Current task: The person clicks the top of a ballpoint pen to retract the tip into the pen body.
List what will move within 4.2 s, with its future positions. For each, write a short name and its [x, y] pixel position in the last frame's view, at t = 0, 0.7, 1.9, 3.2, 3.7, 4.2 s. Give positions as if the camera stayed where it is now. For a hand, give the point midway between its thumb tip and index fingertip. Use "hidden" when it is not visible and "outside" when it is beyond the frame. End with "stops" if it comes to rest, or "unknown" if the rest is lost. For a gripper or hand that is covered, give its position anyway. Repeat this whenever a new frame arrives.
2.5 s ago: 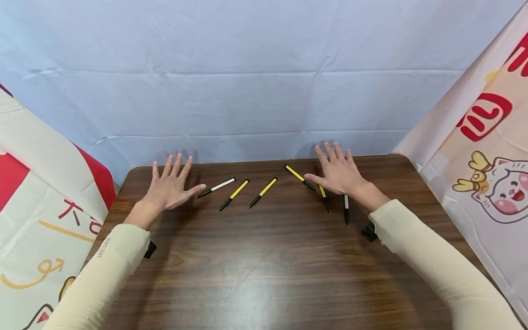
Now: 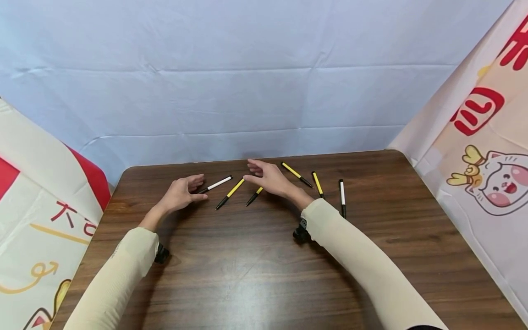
left hand: [211, 185] [212, 186] [215, 188] [222, 185] [224, 184] [220, 187]
right hand: [252, 168] [239, 168] [235, 178] [233, 161] [229, 160] [222, 162]

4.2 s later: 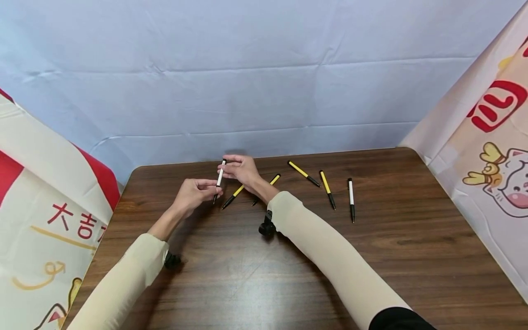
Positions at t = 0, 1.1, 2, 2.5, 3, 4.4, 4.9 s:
white ballpoint pen: [219, 181] [210, 187] [207, 193] [202, 199] [202, 206] [204, 212] [204, 212]
left hand: [225, 186] [216, 193] [213, 198] [209, 206] [210, 213] stops
right hand: [228, 161] [217, 168] [213, 173] [209, 180] [208, 187] [209, 193] [212, 192]

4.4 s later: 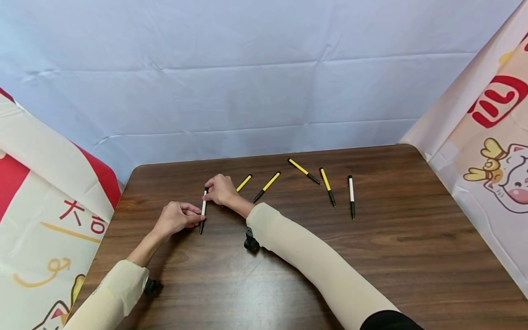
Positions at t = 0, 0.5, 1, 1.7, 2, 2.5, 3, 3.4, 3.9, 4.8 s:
left hand: [210, 216] [211, 214] [210, 212] [210, 198] [213, 194] [221, 189] [229, 189] [235, 192] [239, 193] [241, 193]
right hand: [210, 192] [212, 190] [212, 188] [222, 182] [231, 178] [246, 171] [252, 171] stops

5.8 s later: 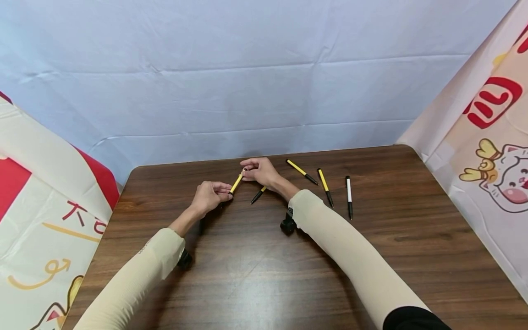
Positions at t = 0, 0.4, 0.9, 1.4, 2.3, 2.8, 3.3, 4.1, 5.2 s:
yellow ballpoint pen: [234, 187] [234, 187] [235, 186] [233, 190] [230, 195] [227, 196] [226, 199] [222, 207] [222, 209]
left hand: [239, 193] [241, 190] [243, 190] [241, 193] [238, 199] [236, 200] [234, 205] [231, 214] [230, 214]
right hand: [247, 169] [246, 166] [244, 166] [239, 170] [234, 175] [232, 176] [230, 179] [227, 188] [227, 191]

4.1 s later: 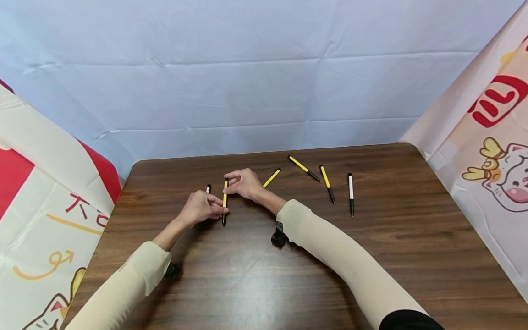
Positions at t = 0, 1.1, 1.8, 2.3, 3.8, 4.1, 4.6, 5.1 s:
left hand: [233, 210] [232, 210] [231, 206] [231, 197] [247, 185] [253, 185] [261, 184] [266, 186]
right hand: [229, 184] [229, 186] [230, 186] [235, 180] [280, 167] [286, 166] stops

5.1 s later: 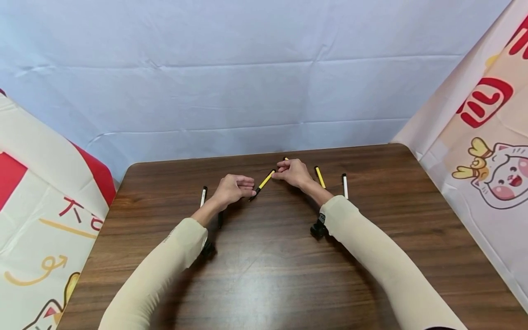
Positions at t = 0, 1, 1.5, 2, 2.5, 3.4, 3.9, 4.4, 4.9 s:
right hand: [280, 170] [278, 172] [275, 169] [269, 167] [268, 164] [261, 165] [261, 165] [261, 166] [256, 167]

